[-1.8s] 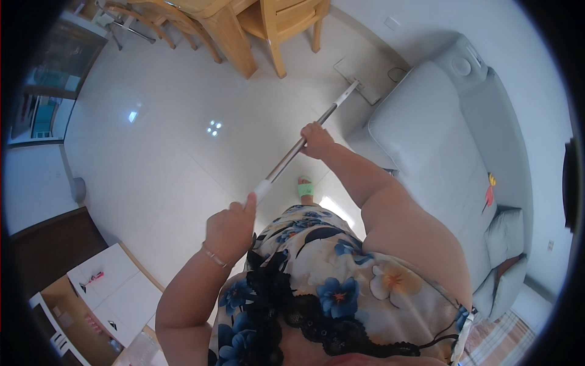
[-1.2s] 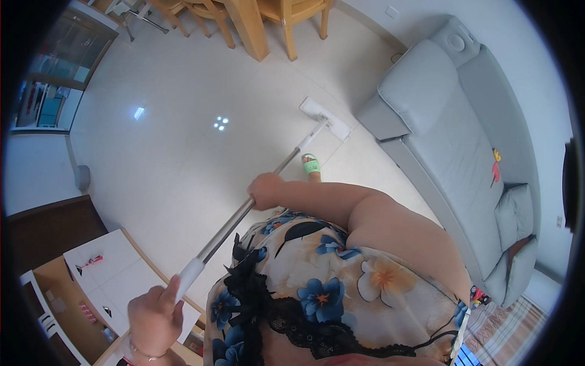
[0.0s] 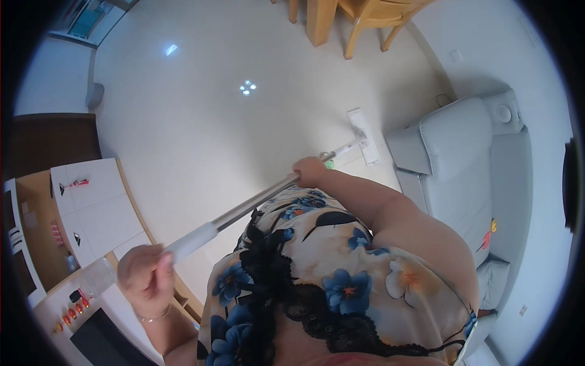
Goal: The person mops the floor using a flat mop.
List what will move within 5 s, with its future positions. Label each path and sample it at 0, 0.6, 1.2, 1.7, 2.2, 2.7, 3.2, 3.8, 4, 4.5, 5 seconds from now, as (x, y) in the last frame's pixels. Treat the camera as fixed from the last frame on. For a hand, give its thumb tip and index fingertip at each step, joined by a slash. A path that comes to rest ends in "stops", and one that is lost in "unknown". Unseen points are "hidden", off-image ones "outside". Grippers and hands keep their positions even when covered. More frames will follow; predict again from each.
flat mop with metal pole and white head: (297, 177) (214, 199) (227, 72) (239, 23) (226, 13) (221, 22) (168, 65) (150, 70) (147, 76) (138, 86) (159, 18)
left hand: (167, 254)/(161, 262) (165, 337)/(159, 331) (167, 180)/(164, 166) (194, 52)/(190, 50) (99, 16)/(96, 37) unknown
right hand: (297, 182)/(298, 176) (222, 208)/(222, 203) (241, 96)/(239, 95) (248, 51)/(250, 47) (226, 57)/(236, 56) (229, 72)/(244, 71) (192, 117)/(199, 113) (167, 97)/(170, 90) (163, 101)/(171, 92) (157, 112)/(170, 105) (167, 42)/(175, 39)

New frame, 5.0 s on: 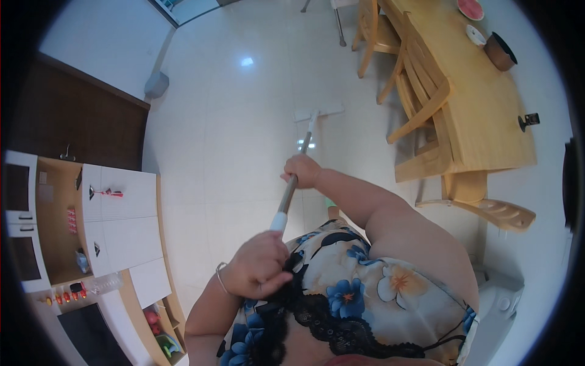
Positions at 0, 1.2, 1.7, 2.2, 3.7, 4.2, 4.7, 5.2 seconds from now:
flat mop with metal pole and white head: (295, 177) (307, 182) (221, 271) (211, 166) (209, 314) (181, 262) (177, 153) (165, 161)
left hand: (288, 275)/(273, 276) (256, 281)/(235, 274) outside (181, 242)/(170, 247) outside (173, 341)/(168, 337) (171, 192)/(166, 187) (140, 217)/(135, 207)
right hand: (282, 178)/(293, 178) (293, 179)/(305, 181) (227, 267)/(238, 259) (220, 177)/(229, 173) (232, 333)/(233, 324) (203, 269)/(205, 265) (196, 154)/(195, 154) (190, 173)/(189, 169)

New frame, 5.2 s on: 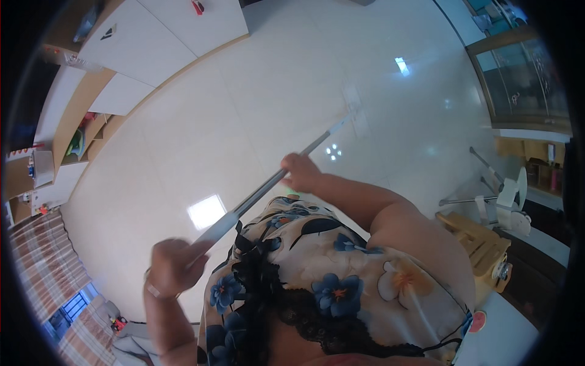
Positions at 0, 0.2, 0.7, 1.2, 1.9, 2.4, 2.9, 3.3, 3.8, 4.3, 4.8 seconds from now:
flat mop with metal pole and white head: (286, 170) (275, 201) (327, 153) (329, 147) (150, 259) (133, 262) (124, 181) (204, 91) (233, 93) (129, 117) (144, 53)
left hand: (204, 259)/(209, 245) (176, 317)/(168, 305) (250, 250)/(236, 252) (277, 205)/(268, 215) (115, 364)/(114, 358) (122, 350)/(112, 347) (84, 270)/(74, 267) (124, 141)/(117, 133) (144, 140)/(140, 125) (52, 210)/(46, 190) (61, 97)/(61, 83)
right hand: (280, 182)/(284, 172) (265, 208)/(270, 202) (305, 154)/(316, 156) (329, 149)/(333, 146) (169, 261)/(172, 255) (148, 274)/(151, 271) (134, 191)/(138, 191) (218, 105)/(222, 102) (242, 113)/(247, 110) (137, 143)/(142, 143) (152, 76)/(157, 76)

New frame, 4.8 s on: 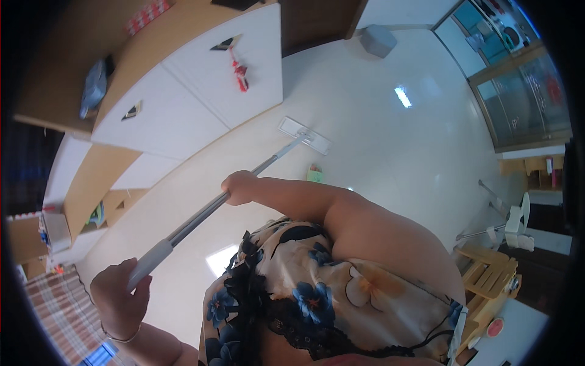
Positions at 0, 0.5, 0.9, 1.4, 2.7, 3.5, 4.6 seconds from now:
flat mop with metal pole and white head: (233, 189) (343, 91) (350, 82) (307, 52) (420, 45) (363, 30) (409, 81)
left hand: (145, 281)/(134, 264) (298, 96)/(299, 76) (307, 83)/(309, 62) (245, 19)/(240, 5) (408, 36)/(406, 33) outside (191, 26)/(173, 40)
right hand: (230, 199)/(233, 196) (322, 110)/(325, 108) (332, 102)/(333, 101) (283, 83)/(283, 83) (410, 56)/(411, 53) (337, 46)/(337, 49) (404, 79)/(408, 82)

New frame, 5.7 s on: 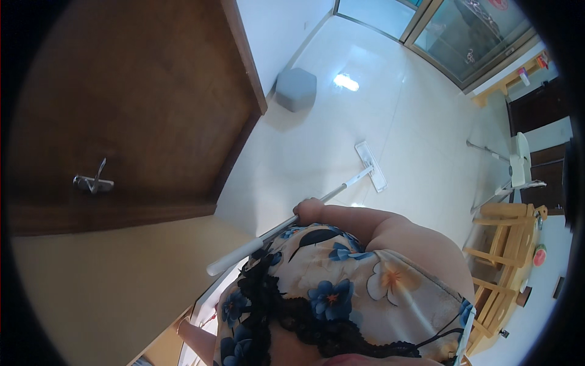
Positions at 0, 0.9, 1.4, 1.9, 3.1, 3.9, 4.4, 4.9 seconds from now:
flat mop with metal pole and white head: (306, 212) (370, 194) (317, 261) (394, 259) (416, 344) (472, 294) (450, 296) outside
left hand: (229, 290)/(220, 283) (253, 291)/(247, 281) outside (389, 344)/(383, 345) outside (486, 339)/(478, 340) (463, 344)/(454, 346) outside
right hand: (300, 222)/(300, 218) (367, 201)/(368, 197) (311, 268)/(311, 262) (370, 251)/(370, 246) (393, 317)/(398, 310) (448, 272)/(452, 270) (430, 272)/(435, 268) (364, 334)/(371, 327)

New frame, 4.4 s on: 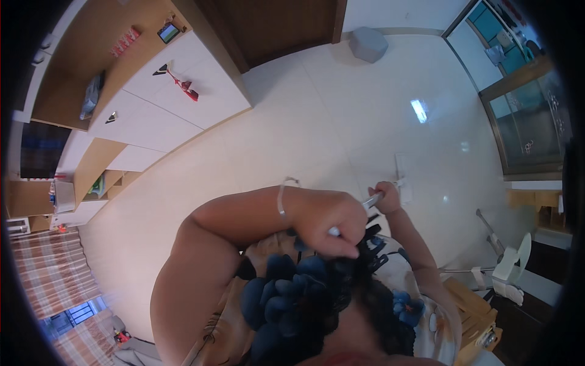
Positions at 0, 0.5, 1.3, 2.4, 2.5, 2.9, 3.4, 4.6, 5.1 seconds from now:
flat mop with metal pole and white head: (378, 197) (227, 150) (253, 76) (180, 79) (171, 74) (191, 64) (254, 71) (327, 104) (385, 147)
left hand: (354, 253)/(335, 237) (128, 218)/(126, 200) (179, 65)/(175, 73) (92, 90)/(95, 95) (92, 85)/(97, 92) (110, 68)/(116, 72) (190, 59)/(186, 61) (223, 80)/(230, 83) (323, 138)/(322, 136)
right hand: (370, 190)/(378, 195) (255, 163)/(267, 162) (283, 103)/(286, 99) (221, 110)/(227, 105) (205, 104)/(211, 100) (223, 97)/(231, 92) (284, 99)/(292, 96) (321, 128)/(326, 127) (363, 146)/(370, 151)

